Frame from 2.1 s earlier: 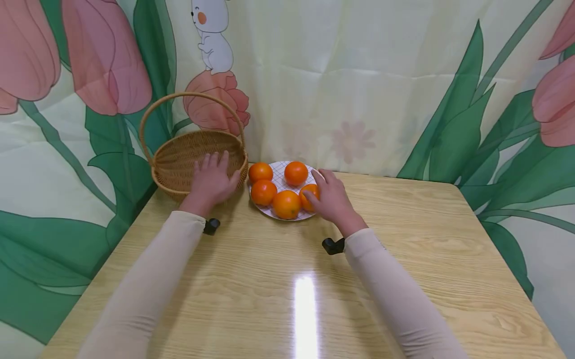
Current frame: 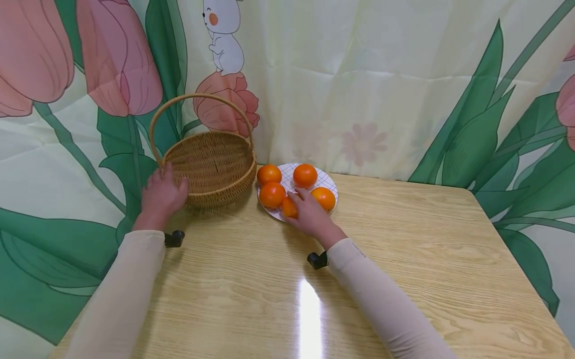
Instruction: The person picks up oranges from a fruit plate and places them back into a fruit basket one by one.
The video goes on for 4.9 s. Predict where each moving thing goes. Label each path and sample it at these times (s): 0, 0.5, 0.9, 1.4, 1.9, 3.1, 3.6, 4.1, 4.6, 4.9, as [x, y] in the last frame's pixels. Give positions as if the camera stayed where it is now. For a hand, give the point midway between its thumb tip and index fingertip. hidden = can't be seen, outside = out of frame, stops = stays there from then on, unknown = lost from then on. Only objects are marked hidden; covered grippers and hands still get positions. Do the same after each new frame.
orange: [293, 206] [293, 206] [295, 202] [298, 192] [290, 181] [253, 165] [240, 169] [234, 174] [226, 176] [225, 176]
left hand: [177, 168] [173, 169] [170, 172] [172, 177] [175, 178] [176, 187] [174, 187] [173, 187] [176, 185] [177, 184]
right hand: [289, 204] [290, 206] [293, 200] [295, 191] [288, 179] [249, 165] [238, 170] [230, 177] [226, 180] [225, 180]

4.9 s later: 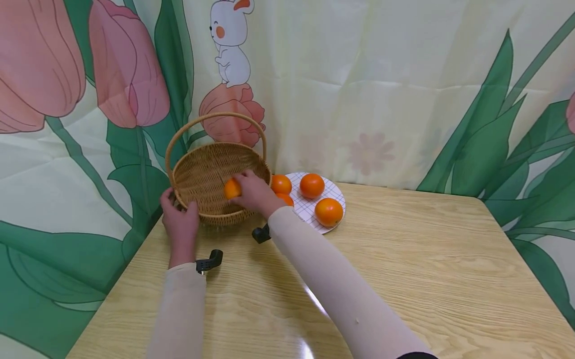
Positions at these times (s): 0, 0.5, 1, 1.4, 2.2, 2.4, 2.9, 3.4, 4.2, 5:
orange: [235, 188] [237, 198] [234, 199] [229, 201] stops
orange: [284, 203] [284, 203] [284, 203] [284, 203] [284, 203] [284, 203] [278, 206] [283, 204] [290, 187] [273, 173]
right hand: [232, 189] [235, 201] [235, 201] [236, 194] [265, 186] [270, 189] [274, 202] [279, 201] [285, 182] [268, 168]

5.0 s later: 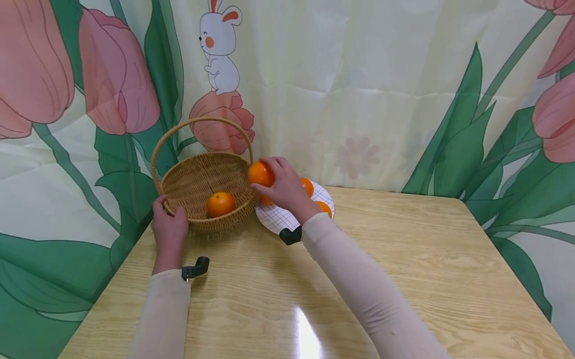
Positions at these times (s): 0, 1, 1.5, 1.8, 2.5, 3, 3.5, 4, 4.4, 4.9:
orange: [261, 175] [238, 180] [233, 185] [231, 188] [228, 196] [230, 200] [223, 198] [231, 194] stops
right hand: [257, 172] [234, 177] [228, 183] [226, 188] [223, 196] [224, 198] [228, 197] [233, 192] [242, 189] [253, 184]

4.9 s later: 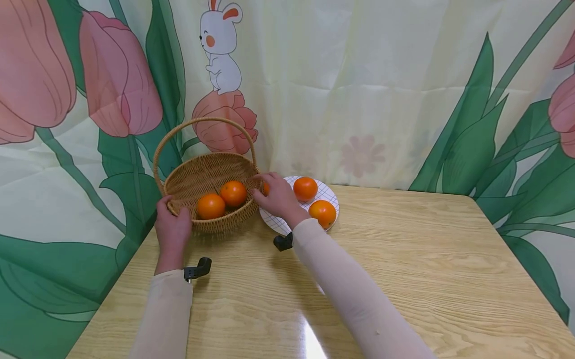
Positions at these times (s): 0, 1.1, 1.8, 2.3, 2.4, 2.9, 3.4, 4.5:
orange: [270, 188] [271, 189] [270, 190] [273, 192] [273, 192] [277, 193] [281, 190] [279, 181]
right hand: [256, 184] [268, 188] [266, 191] [269, 193] [270, 194] [276, 193] [281, 190] [279, 179]

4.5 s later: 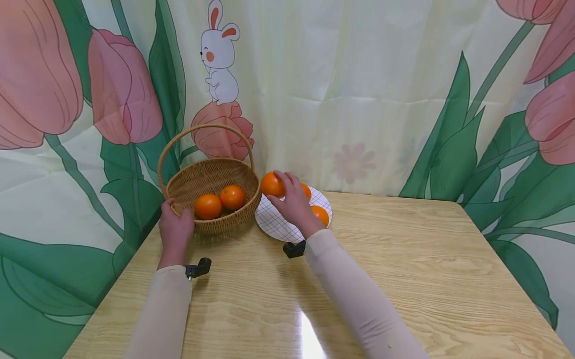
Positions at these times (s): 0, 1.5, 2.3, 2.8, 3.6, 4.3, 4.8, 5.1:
orange: [273, 184] [249, 180] [238, 186] [232, 192] [230, 201] stops
right hand: [273, 184] [248, 179] [236, 186] [232, 191] [227, 201] [229, 203] [235, 197] [241, 195]

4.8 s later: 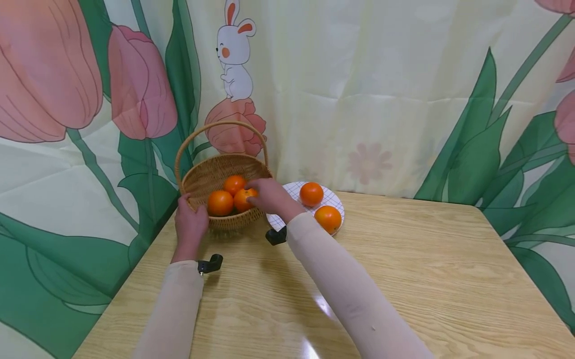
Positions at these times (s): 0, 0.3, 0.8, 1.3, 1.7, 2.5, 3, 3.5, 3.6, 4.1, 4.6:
orange: [327, 219] [327, 219] [327, 219] [327, 219] [327, 219] [327, 219] [326, 218] [324, 216] [322, 214] [312, 204] [302, 195]
right hand: [248, 195] [254, 193] [270, 192] [289, 196] [302, 199] [320, 213] [322, 215] [320, 213] [319, 212] [309, 203] [298, 194]

